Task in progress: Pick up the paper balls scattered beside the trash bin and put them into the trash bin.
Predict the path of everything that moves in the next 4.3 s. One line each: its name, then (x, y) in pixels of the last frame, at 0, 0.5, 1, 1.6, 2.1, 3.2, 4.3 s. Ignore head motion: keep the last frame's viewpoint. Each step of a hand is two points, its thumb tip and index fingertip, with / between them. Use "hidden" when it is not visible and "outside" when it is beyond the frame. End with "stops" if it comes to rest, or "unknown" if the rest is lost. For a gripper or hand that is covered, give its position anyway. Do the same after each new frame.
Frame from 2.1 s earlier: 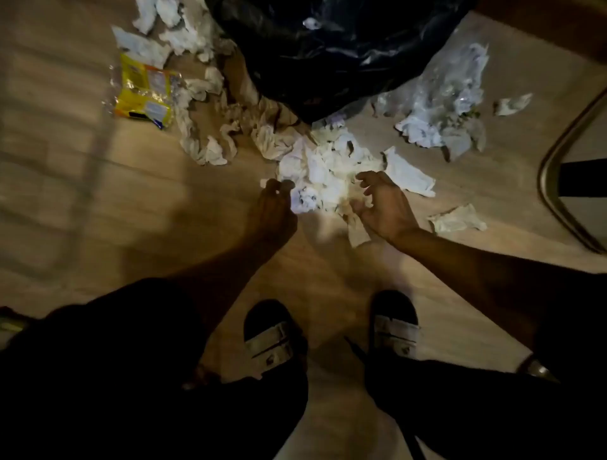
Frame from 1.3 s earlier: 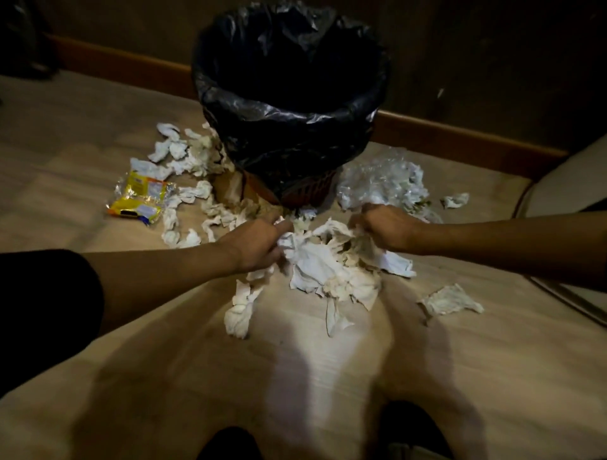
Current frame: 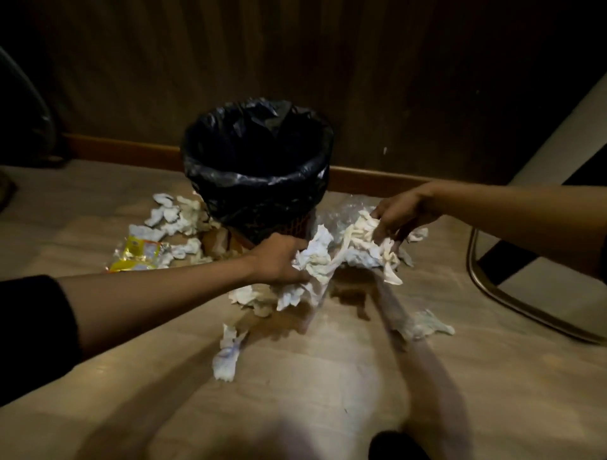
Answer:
large bunch of white tissues: (343, 251) (301, 127) (265, 156) (284, 172) (284, 172) (284, 172) hidden
clear plastic bag with crumpled tissues: (356, 211) (356, 211) (356, 211) (356, 211) (364, 232) (365, 246) (236, 123)
left hand: (310, 276)/(302, 259) (293, 108)/(277, 120) (254, 105)/(253, 94) (365, 197)/(365, 195) (366, 255)/(358, 224) (347, 245)/(337, 235) (212, 130)/(202, 109)
right hand: (376, 244)/(375, 239) (333, 116)/(322, 120) (295, 96)/(293, 97) (393, 175)/(392, 175) (388, 247)/(381, 208) (405, 236)/(396, 221) (280, 119)/(287, 115)

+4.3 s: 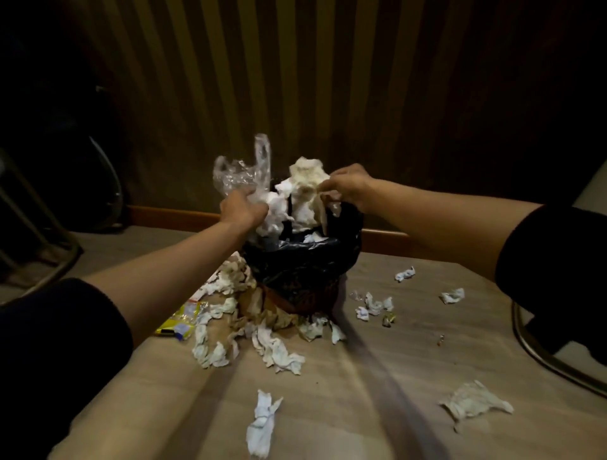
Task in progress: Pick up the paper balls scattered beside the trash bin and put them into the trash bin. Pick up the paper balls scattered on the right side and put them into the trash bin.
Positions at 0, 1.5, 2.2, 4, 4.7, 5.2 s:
clear plastic bag with crumpled tissues: (277, 194) (311, 216) stops
flat beige tissue: (474, 401) (474, 401) (474, 401) (436, 388) hidden hidden
long white tissue: (262, 423) (262, 423) (262, 423) (262, 423) (263, 418) (272, 402)
wad of beige paper scraps: hidden hidden hidden hidden (320, 325) (346, 333)
left hand: (263, 204)/(254, 187) (375, 319)/(364, 286) (385, 315)/(376, 303) (337, 346)/(331, 339) (268, 402)/(263, 386) (265, 447)/(277, 389)
right hand: (319, 193)/(324, 189) (402, 287)/(400, 277) (451, 284)/(454, 281) (438, 384)/(441, 385) (327, 336)/(316, 328) (357, 347)/(336, 324)

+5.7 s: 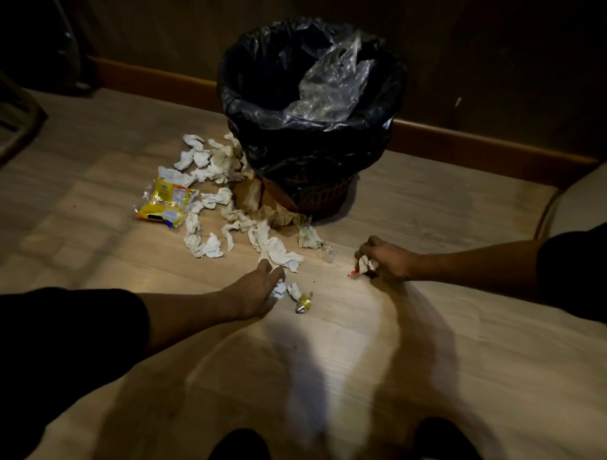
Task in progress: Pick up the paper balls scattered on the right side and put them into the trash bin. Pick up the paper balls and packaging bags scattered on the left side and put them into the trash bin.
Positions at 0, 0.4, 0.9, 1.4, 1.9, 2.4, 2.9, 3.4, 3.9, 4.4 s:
bunch of white crumpled tissues: (276, 248) (273, 250) (273, 250) (253, 255) (220, 255) (212, 258) (228, 168) outside (307, 99) (307, 99)
wad of beige paper scraps: (366, 265) (319, 253) (294, 237) (311, 288) (296, 285) (297, 263) (296, 143) (332, 25) (349, 89) hidden
left hand: (278, 299)/(282, 278) (265, 250)/(261, 230) (281, 262)/(266, 224) (253, 265)/(242, 244) (232, 260)/(210, 237) (217, 269)/(201, 246) (235, 179)/(216, 169) outside (265, 39)/outside (161, 191)/(149, 179)
right hand: (368, 266)/(363, 259) (321, 259)/(316, 239) (304, 243)/(294, 227) (315, 296)/(298, 269) (305, 301)/(290, 288) (301, 277)/(291, 261) (298, 158)/(279, 126) (334, 39)/(331, 7) (350, 51)/(356, 18) (215, 88)/(216, 49)

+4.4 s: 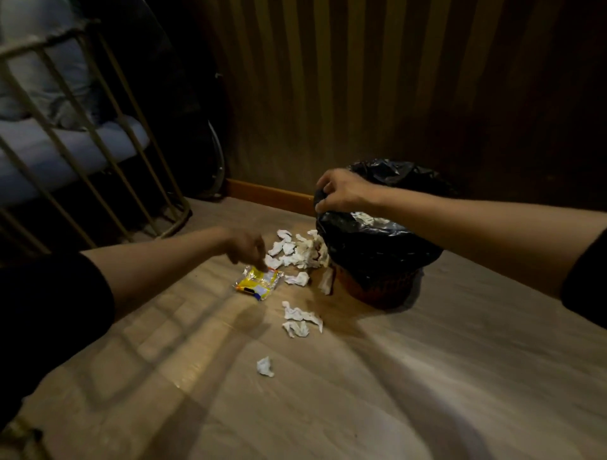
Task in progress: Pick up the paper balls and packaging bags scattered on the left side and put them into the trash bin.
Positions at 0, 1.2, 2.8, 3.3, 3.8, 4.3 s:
yellow snack wrapper: (258, 282) (258, 282) (266, 284) (275, 300) (284, 295) (286, 296)
bunch of white and beige tissues: (299, 250) (299, 250) (299, 250) (299, 250) (299, 250) (289, 264)
left hand: (270, 269)/(262, 261) (263, 318)/(263, 311) (252, 274)/(252, 269) (256, 289)/(257, 282) (264, 272)/(260, 248) (263, 271)/(260, 265)
right hand: (317, 209)/(319, 186) (288, 282)/(287, 272) (292, 281)/(290, 280) (294, 276)/(311, 279) (303, 267)/(304, 261) (295, 284)/(296, 272)

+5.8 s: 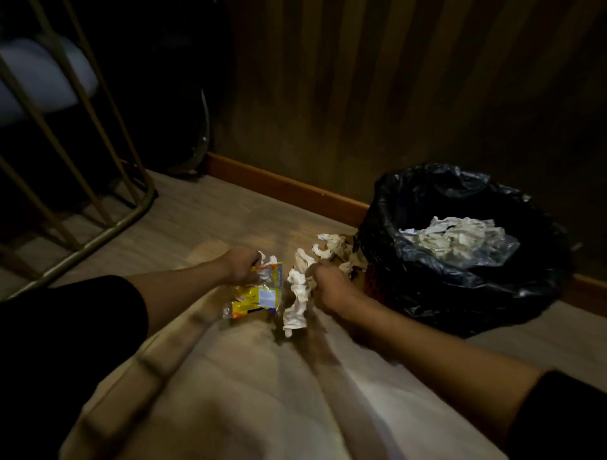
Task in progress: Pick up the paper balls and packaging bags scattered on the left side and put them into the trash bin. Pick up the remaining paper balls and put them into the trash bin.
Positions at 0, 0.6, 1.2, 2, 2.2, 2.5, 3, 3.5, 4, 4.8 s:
yellow snack wrapper: (256, 292) (362, 164) (466, 230) stops
bunch of white and beige tissues: (299, 292) (429, 156) (493, 207) (462, 232) stops
clump of crumpled paper balls: (340, 254) (340, 254) (340, 254) (340, 254) (340, 254) (340, 254) (324, 262) (311, 273) (310, 285) (287, 290)
left hand: (260, 279)/(252, 269) (375, 148)/(359, 142) (482, 206)/(465, 192) (306, 243)/(297, 231) (289, 268)/(282, 252) (287, 280)/(289, 263) (318, 264)/(336, 240) (311, 266)/(310, 261) (312, 308)/(312, 265) (286, 288)/(290, 279)
right hand: (319, 291)/(311, 275) (449, 164)/(444, 153) (539, 171)/(523, 154) (349, 224)/(347, 218) (318, 263)/(318, 255) (312, 289)/(323, 288) (325, 271)/(347, 256) (318, 287)/(318, 278) (341, 317)/(347, 305) (328, 270)/(342, 255)

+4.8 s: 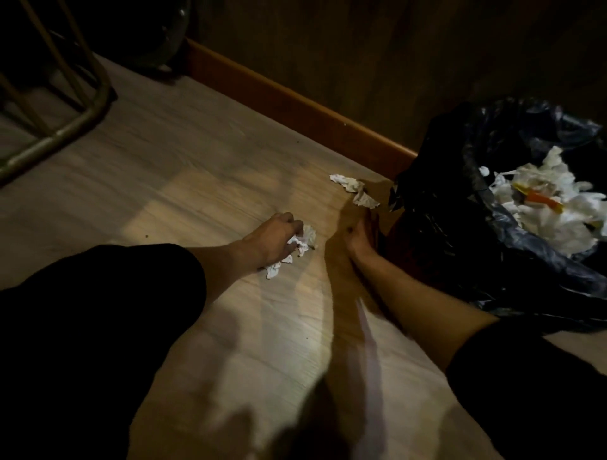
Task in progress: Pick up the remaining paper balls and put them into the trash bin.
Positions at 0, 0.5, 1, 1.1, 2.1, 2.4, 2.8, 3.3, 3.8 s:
clump of crumpled paper balls: (296, 247) (278, 240) (263, 238) (263, 237) (263, 261) (282, 238) (333, 148) (605, 86) outside
small twisted beige tissue: (354, 190) (341, 189) (293, 252) (292, 245) (314, 246) (333, 217) (569, 120) outside outside
left hand: (294, 243)/(298, 232) (277, 263)/(279, 234) (265, 239)/(268, 230) (264, 236)/(266, 229) (263, 275)/(262, 256) (288, 249)/(287, 224) (345, 159)/(337, 130) outside/(597, 72) outside
right hand: (346, 225)/(363, 207) (332, 208)/(345, 198) (292, 247)/(300, 234) (283, 253)/(289, 235) (303, 251)/(309, 243) (320, 234)/(326, 223) (536, 143)/(548, 120) outside outside

